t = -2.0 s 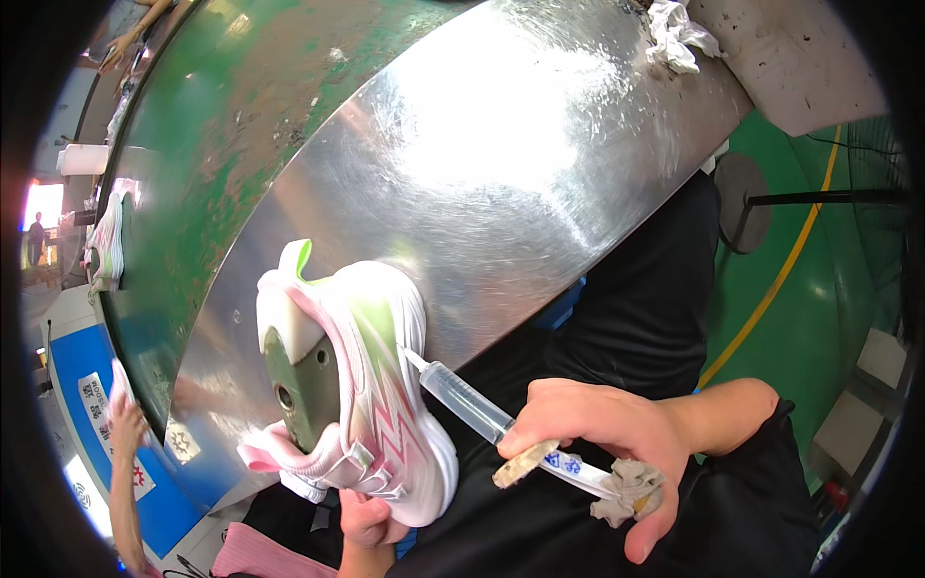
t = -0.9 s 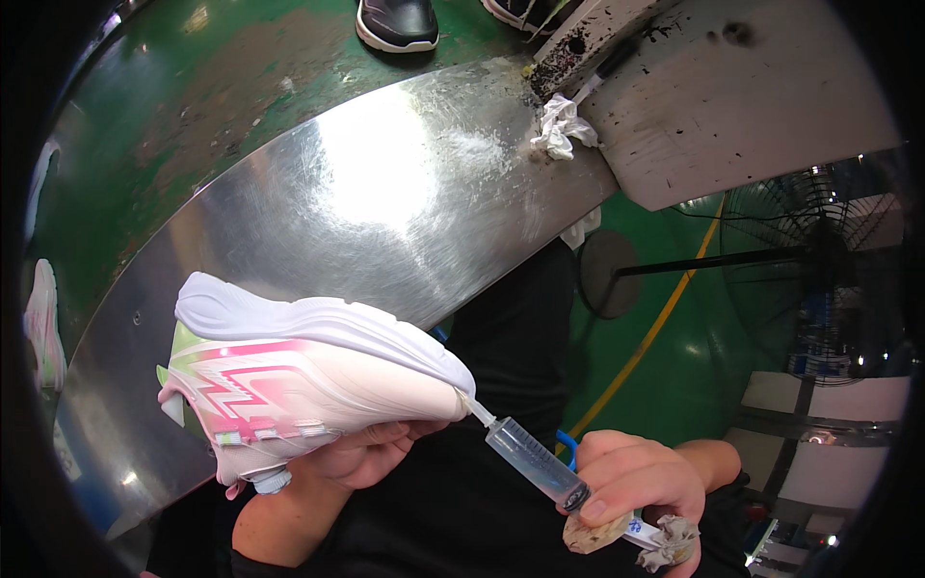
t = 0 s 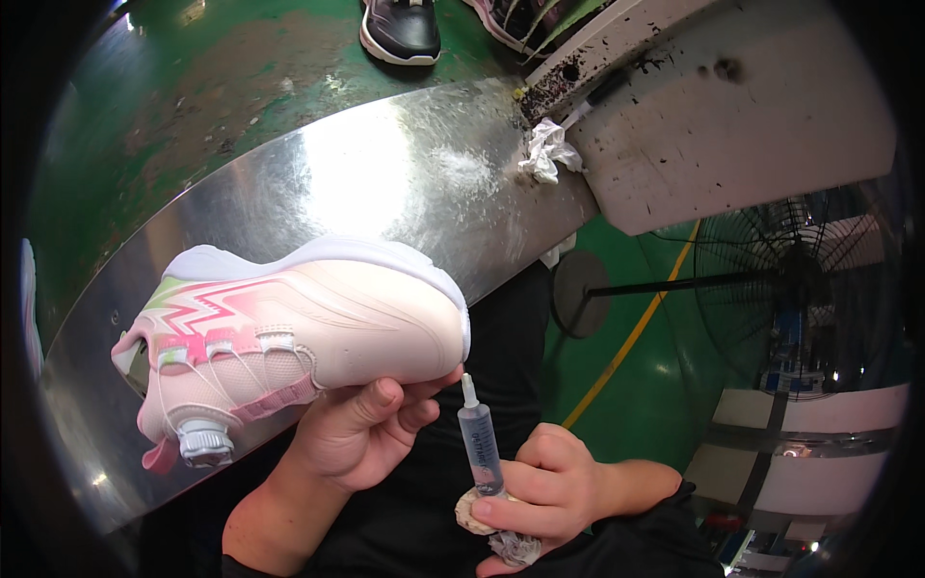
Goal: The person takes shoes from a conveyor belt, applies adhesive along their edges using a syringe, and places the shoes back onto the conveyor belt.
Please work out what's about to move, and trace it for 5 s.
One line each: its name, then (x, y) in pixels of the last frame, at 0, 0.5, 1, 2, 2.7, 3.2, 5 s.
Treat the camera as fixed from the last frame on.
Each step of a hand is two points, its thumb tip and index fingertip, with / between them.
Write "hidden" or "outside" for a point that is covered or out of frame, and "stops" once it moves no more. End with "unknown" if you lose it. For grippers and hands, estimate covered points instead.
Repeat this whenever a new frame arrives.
clear adhesive syringe: (487, 474) (481, 467) (527, 426) (490, 305) (388, 433) (356, 430) (306, 400)
pink and white sneaker: (289, 340) (282, 326) (250, 399) (181, 441) (188, 458) (190, 475) (165, 357)
left hand: (382, 385)/(410, 331) (371, 377)/(414, 336) (313, 503)/(344, 438) (140, 501)/(108, 468) (145, 506)/(107, 473) (179, 540)/(94, 480) (91, 390)/(89, 352)
right hand: (480, 562)/(467, 506) (470, 547)/(467, 501) (511, 531)/(537, 440) (536, 459)/(511, 286) (576, 470)/(405, 427) (538, 485)/(362, 432) (328, 508)/(293, 363)

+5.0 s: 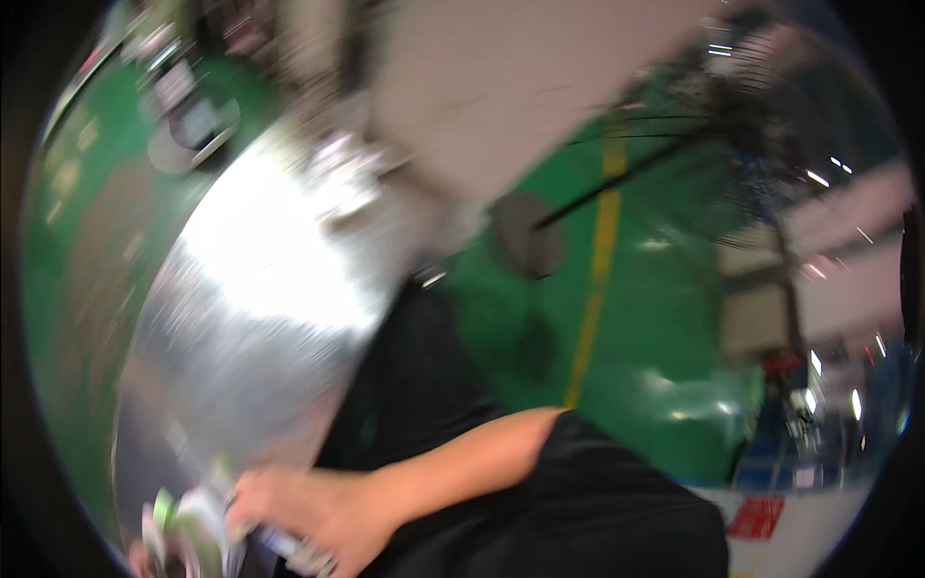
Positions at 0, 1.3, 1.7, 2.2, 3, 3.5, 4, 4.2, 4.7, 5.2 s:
clear adhesive syringe: (267, 535) (243, 505) (230, 495) (265, 363) (279, 372) (265, 385) (252, 356) (261, 350) (310, 314) (305, 338)
pink and white sneaker: (191, 535) (194, 538) (195, 539) (191, 525) (109, 195) stops
pink and white sneaker: hidden hidden hidden hidden hidden hidden hidden (131, 503) (184, 505) (167, 533)
left hand: outside/(155, 554) outside/(158, 546) outside/(158, 550) (214, 577)/(141, 540) (97, 445)/(74, 422) unknown
right hand: outside/(238, 520) outside/(236, 524) outside/(224, 507) (286, 463)/(245, 349) (296, 443)/(253, 342) (283, 447)/(238, 359) (279, 447)/(239, 349) (289, 442)/(248, 346) (345, 420)/(301, 304) (352, 426)/(287, 328)

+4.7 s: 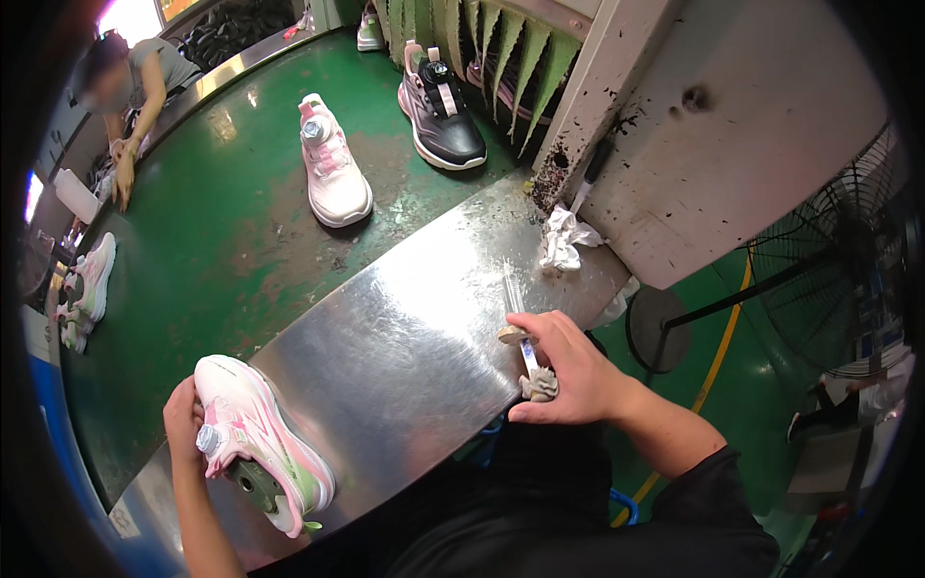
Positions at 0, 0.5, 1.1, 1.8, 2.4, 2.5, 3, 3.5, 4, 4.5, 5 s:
clear adhesive syringe: (520, 329) (511, 345) (430, 461) (349, 535) (343, 555) (334, 530) (350, 504) (374, 459) (402, 468) (443, 497) (473, 499)
pink and white sneaker: (260, 441) (287, 451) (277, 484) (229, 512) (248, 517) (271, 497) (265, 467) (301, 463) (301, 455) (305, 456) (312, 452)
left hand: (181, 383)/(191, 374) (200, 413)/(216, 362) (247, 478)/(227, 405) (303, 518)/(249, 448) (285, 520)/(242, 442) (271, 501)/(245, 428) (215, 463)/(199, 406) (218, 438)/(250, 382) (212, 426)/(245, 371) (197, 416)/(230, 367) (191, 405)/(225, 367)
right hand: (513, 415)/(514, 320) (515, 422)/(500, 333) (690, 515)/(442, 464) outside/(335, 539) outside/(324, 551) outside/(320, 531) outside/(304, 478) (557, 516)/(382, 453) (570, 525)/(412, 466) (593, 547)/(452, 498) (608, 540)/(486, 500)

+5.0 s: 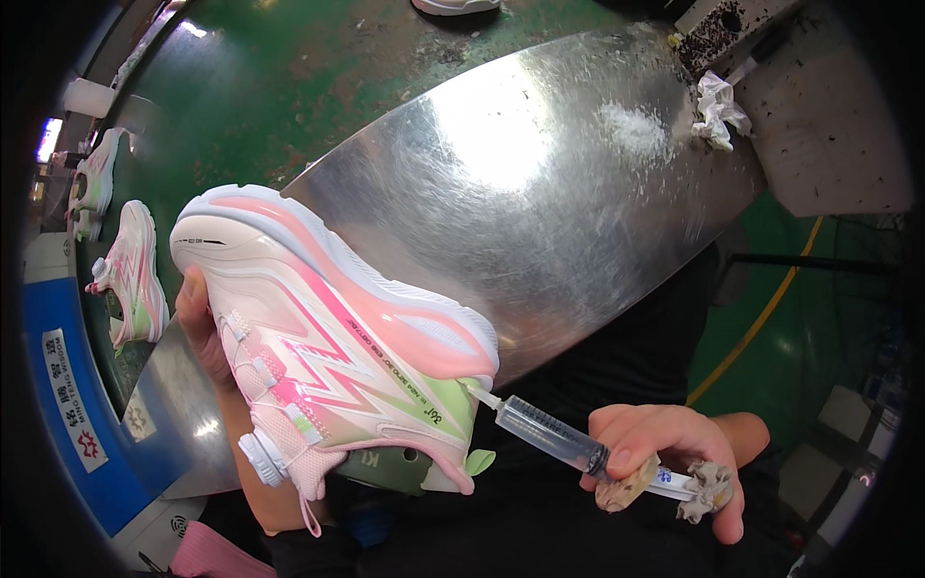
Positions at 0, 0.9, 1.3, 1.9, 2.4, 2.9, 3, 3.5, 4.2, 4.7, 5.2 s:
clear adhesive syringe: (587, 455) (561, 415) (537, 421) (522, 450) (522, 477) (604, 535) (622, 543) (689, 549) (653, 508) (638, 496) (698, 468)
pink and white sneaker: (340, 340) (340, 356) (324, 378) (348, 404) (366, 402) (389, 407) (395, 410) (437, 413) (440, 376) (430, 345) (421, 392)
left hand: (169, 285)/(225, 223) (233, 410)/(209, 351) (254, 450)/(211, 401) (300, 500)/(309, 466) (399, 522)/(392, 449) (453, 507)/(481, 421) (473, 506)/(495, 418) (536, 466)/(548, 381) (555, 412)/(573, 313) (555, 402)/(586, 334) (530, 468)/(560, 393)
right hand: (738, 539)/(612, 465) (698, 516)/(568, 422) (658, 534)/(539, 426) (630, 564)/(528, 461) outside/(548, 499) outside/(616, 553) outside/(633, 563) unknown

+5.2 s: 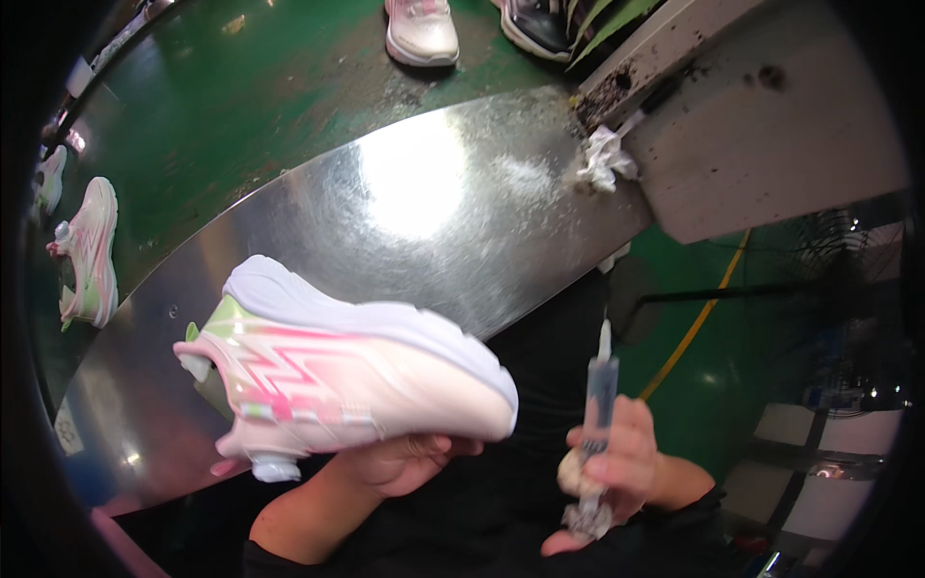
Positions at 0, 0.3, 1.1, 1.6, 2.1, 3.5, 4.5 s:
clear adhesive syringe: (594, 441) (576, 380) (517, 344) (424, 312) (382, 312) (514, 211) (500, 222)
pink and white sneaker: (340, 368) (333, 399) (247, 389) (275, 364) (271, 364) (389, 19) (389, 19)
pink and white sneaker: (88, 253) (88, 253) (88, 253) (88, 253) (88, 253) (88, 253) (196, 319)
left hand: (436, 445)/(457, 379) (408, 434)/(431, 407) (194, 486)/(192, 447) (279, 471)/(163, 364) (273, 459)/(173, 386) (225, 181)/(229, 189) (242, 419)/(159, 355)
right hand: (544, 539)/(592, 462) (537, 513)/(575, 400) (502, 467)/(510, 343) (424, 476)/(428, 309) (387, 479)/(391, 308) (472, 315)/(512, 210) (471, 325)/(504, 216)

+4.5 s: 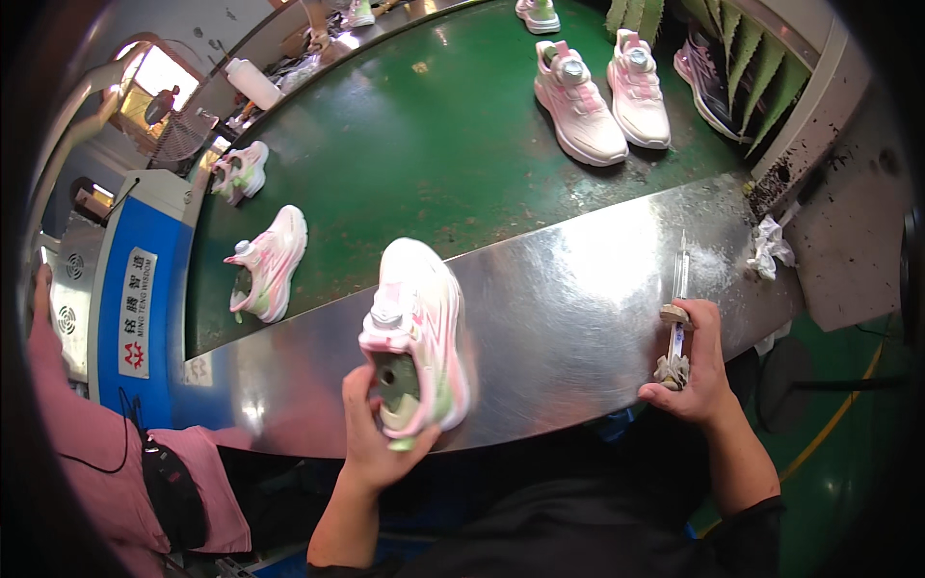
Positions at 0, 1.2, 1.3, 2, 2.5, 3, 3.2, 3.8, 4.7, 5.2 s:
clear adhesive syringe: (678, 311) (708, 377) (697, 387) (579, 459) (575, 457) (584, 438) (601, 442) (602, 433) (626, 486) (630, 479)
pink and white sneaker: (415, 341) (472, 383) (468, 392) (449, 416) (446, 413) (442, 392) (455, 390) (482, 370) (484, 383) (489, 381)
left hand: (426, 424)/(369, 358) (432, 348)/(441, 279) (439, 364)/(443, 288) (463, 433)/(457, 346) (458, 428)/(455, 338) (432, 396)/(442, 311) (432, 383)/(439, 302) (409, 326)/(461, 285) (386, 289)/(433, 272) (405, 292)/(450, 283)
right hand: (640, 393)/(682, 306) (719, 472)/(718, 351) (766, 509)/(709, 361) (785, 534)/(601, 453) (776, 548)/(596, 452) (755, 541)/(607, 436) (768, 542)/(613, 429) (725, 526)/(618, 432) (720, 557)/(638, 490) (715, 550)/(638, 482)

